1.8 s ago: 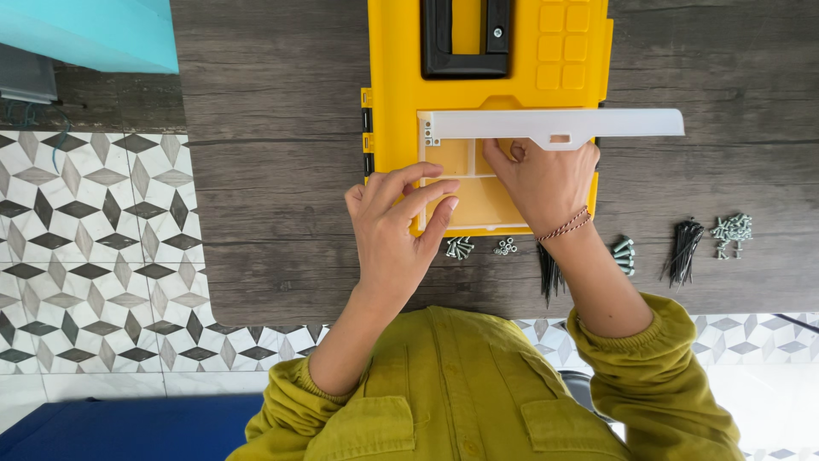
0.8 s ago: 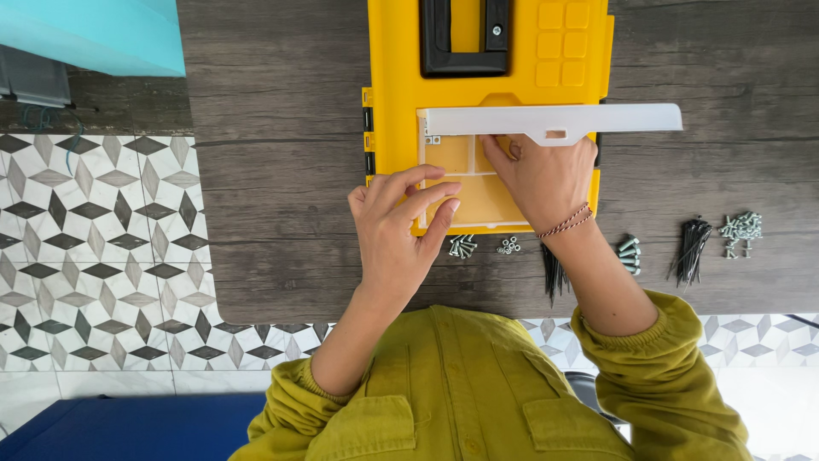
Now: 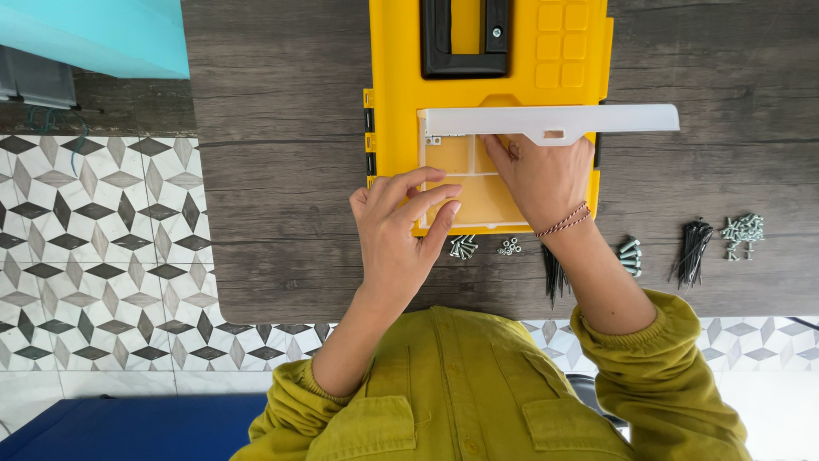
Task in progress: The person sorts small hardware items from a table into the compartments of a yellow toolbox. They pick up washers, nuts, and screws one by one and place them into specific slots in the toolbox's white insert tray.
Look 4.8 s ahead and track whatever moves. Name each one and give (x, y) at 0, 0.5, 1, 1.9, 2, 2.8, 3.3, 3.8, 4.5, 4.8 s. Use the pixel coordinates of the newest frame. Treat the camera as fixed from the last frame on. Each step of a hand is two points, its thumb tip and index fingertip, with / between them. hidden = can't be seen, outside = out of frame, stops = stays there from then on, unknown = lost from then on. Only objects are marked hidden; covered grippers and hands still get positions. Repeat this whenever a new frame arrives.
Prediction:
small brass screw: hidden hidden hidden (434, 240) (434, 240) (455, 252) (505, 259) (504, 260) hidden hidden
left hand: (457, 205)/(455, 191) (457, 206)/(455, 192) (453, 211)/(448, 195) (394, 254)/(387, 236) (389, 254)/(381, 237) (400, 258)/(396, 242) (489, 263)/(491, 247) (498, 266)/(493, 258) (438, 230)/(435, 210) (435, 225)/(433, 205)
right hand: (485, 132)/(500, 137) (490, 138)/(496, 131) (510, 147)/(514, 136) (440, 244)/(443, 238) (437, 243)/(441, 238) (448, 252)/(450, 249) (514, 255)/(508, 251) (514, 254)/(508, 251) (499, 131)/(505, 131) (494, 131)/(502, 119)

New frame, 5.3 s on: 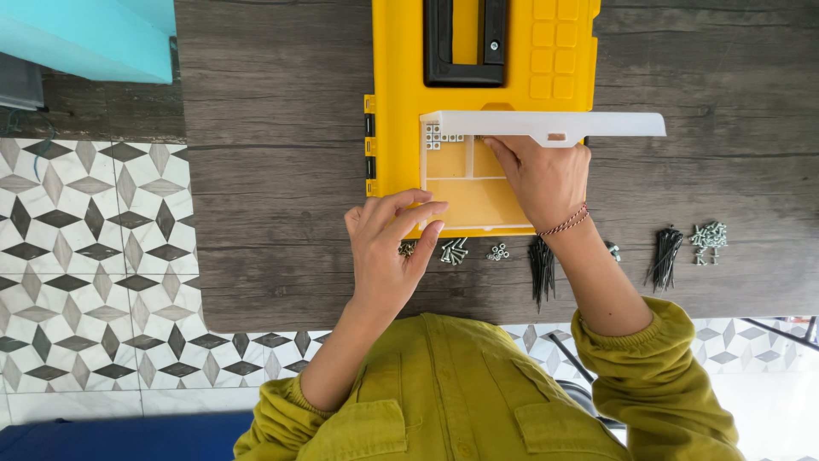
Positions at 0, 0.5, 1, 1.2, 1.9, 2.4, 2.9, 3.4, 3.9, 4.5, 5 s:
small brass screw: hidden hidden hidden hidden hidden hidden hidden hidden (413, 251) (421, 252) (509, 247)
left hand: (441, 224)/(441, 206) (442, 226)/(442, 209) (443, 226)/(443, 208) (444, 226)/(443, 209) (444, 227)/(444, 210) (444, 230)/(444, 212) (433, 237)/(431, 220) (401, 246)/(398, 234) (380, 252)/(378, 242) (388, 250)/(385, 236) (468, 255)/(470, 237)
right hand: (489, 139)/(495, 129) (495, 142)/(503, 133) (490, 141)/(498, 132) (489, 141)/(497, 134) (489, 142)/(497, 136) (495, 145)/(505, 136) (514, 193)/(524, 180) (485, 241)/(493, 226) (434, 254)/(437, 248) (422, 255)/(427, 253) (517, 241)/(511, 236)

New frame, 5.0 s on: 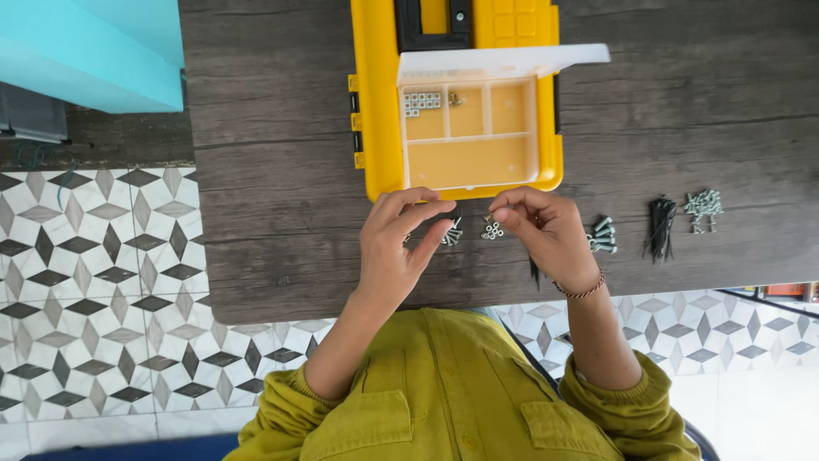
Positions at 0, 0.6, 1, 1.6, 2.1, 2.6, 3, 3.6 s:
small brass screw: (489, 218) (490, 205) (484, 204) (482, 196) (480, 196) (475, 186) stops
left hand: (448, 224)/(448, 205) (480, 224)/(474, 205) (486, 225)/(471, 204) (469, 204)/(466, 191) (472, 202)/(468, 188) (466, 190)/(462, 179) (468, 191)/(466, 178) (470, 186)/(465, 172)
right hand: (498, 214)/(493, 211) (502, 198)/(495, 198) (496, 199)/(491, 198) (498, 195)/(495, 187) (488, 194)/(491, 181) (488, 199)/(493, 184) (490, 186)/(494, 172) (486, 183)/(488, 169)

